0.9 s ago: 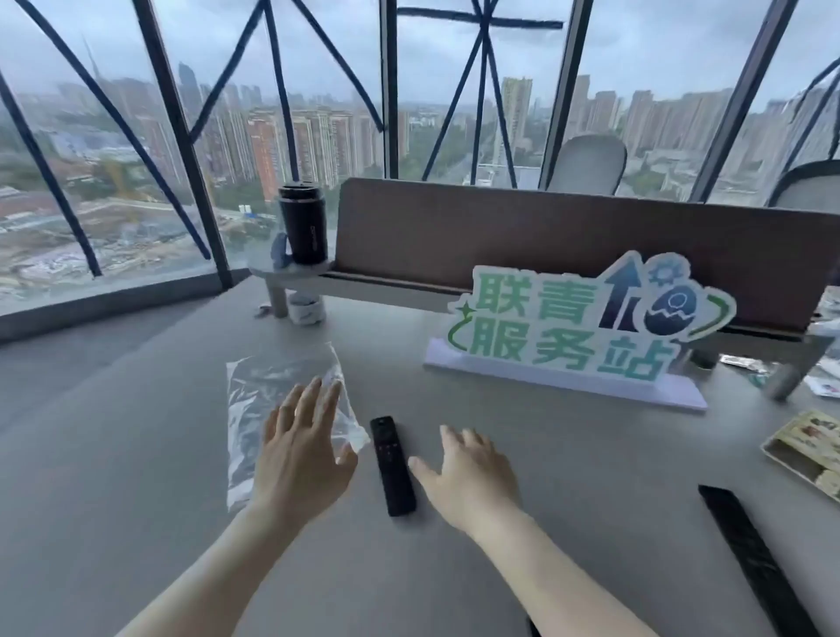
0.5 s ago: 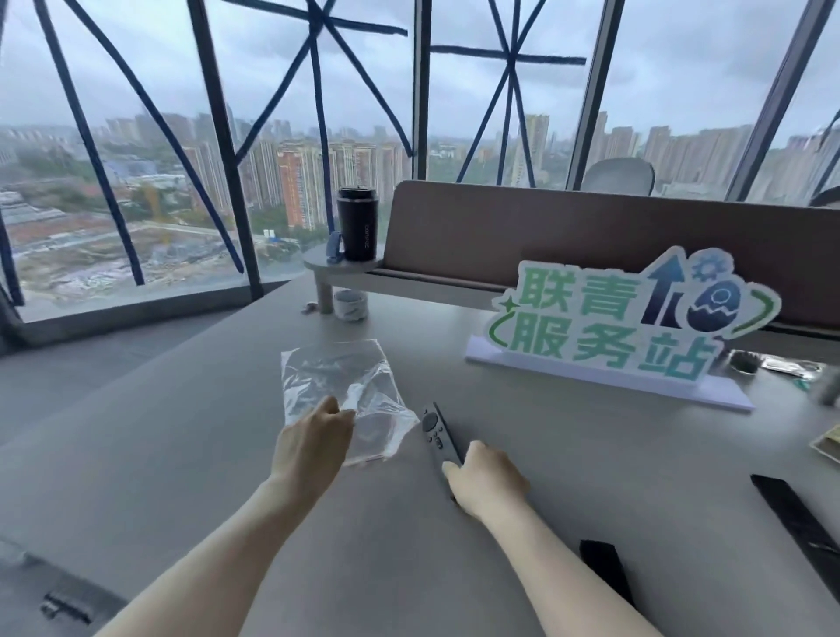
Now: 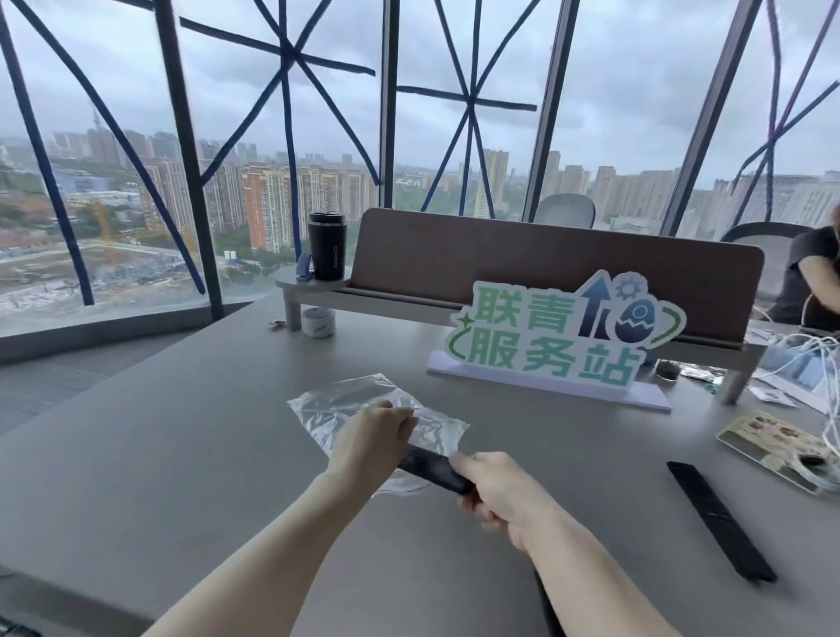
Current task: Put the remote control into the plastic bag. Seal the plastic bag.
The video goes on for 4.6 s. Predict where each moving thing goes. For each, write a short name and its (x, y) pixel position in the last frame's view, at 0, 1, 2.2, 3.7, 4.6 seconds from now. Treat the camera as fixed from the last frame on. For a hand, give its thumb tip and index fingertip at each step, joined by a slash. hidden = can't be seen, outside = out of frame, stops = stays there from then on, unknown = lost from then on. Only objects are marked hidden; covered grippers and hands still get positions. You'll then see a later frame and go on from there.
clear plastic zip bag: (374, 431) (429, 467) (434, 475) (535, 481) (583, 498)
black remote control with round pad: (433, 469) (458, 519) (452, 512) (483, 530) (534, 597)
black remote control: (549, 608) (543, 542) (470, 489) (574, 538) (607, 559)
long slim black remote control: (719, 520) (719, 520) (634, 522) (518, 511) (515, 522)
left hand: (412, 416)/(406, 433) (486, 448)/(474, 464) (464, 469)/(467, 474) (466, 346)/(466, 327) (550, 329)/(549, 335)
right hand: (452, 459)/(458, 484) (570, 538)/(580, 571) (681, 553)/(716, 582) (643, 341)/(614, 330) (572, 328)/(580, 338)

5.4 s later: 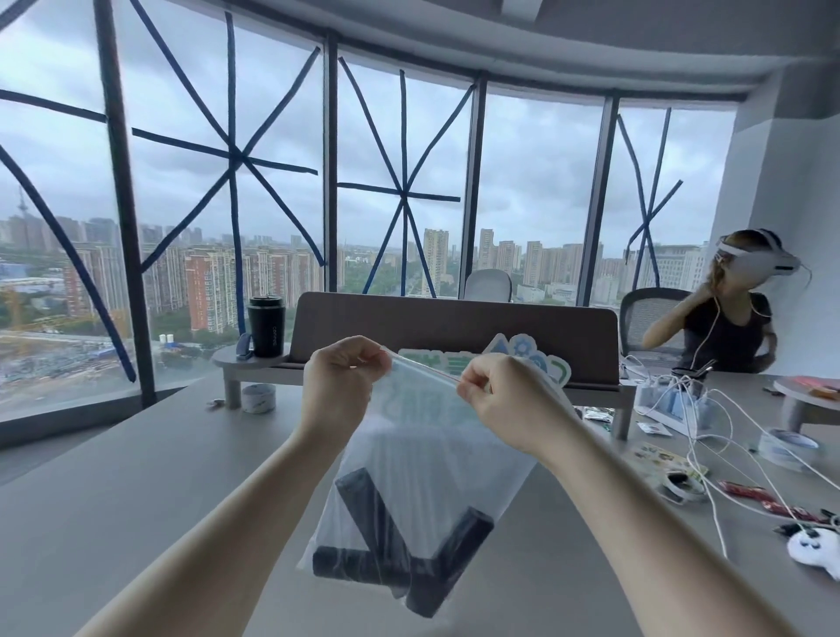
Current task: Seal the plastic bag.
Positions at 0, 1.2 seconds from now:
clear plastic zip bag: (420, 486) (310, 399)
black remote control with round pad: (367, 566) (294, 454)
black remote control: (450, 562) (343, 434)
long slim black remote control: (375, 525) (291, 430)
left hand: (386, 359)/(388, 365) (249, 342)/(257, 330)
right hand: (458, 379)/(464, 394) (361, 319)/(371, 332)

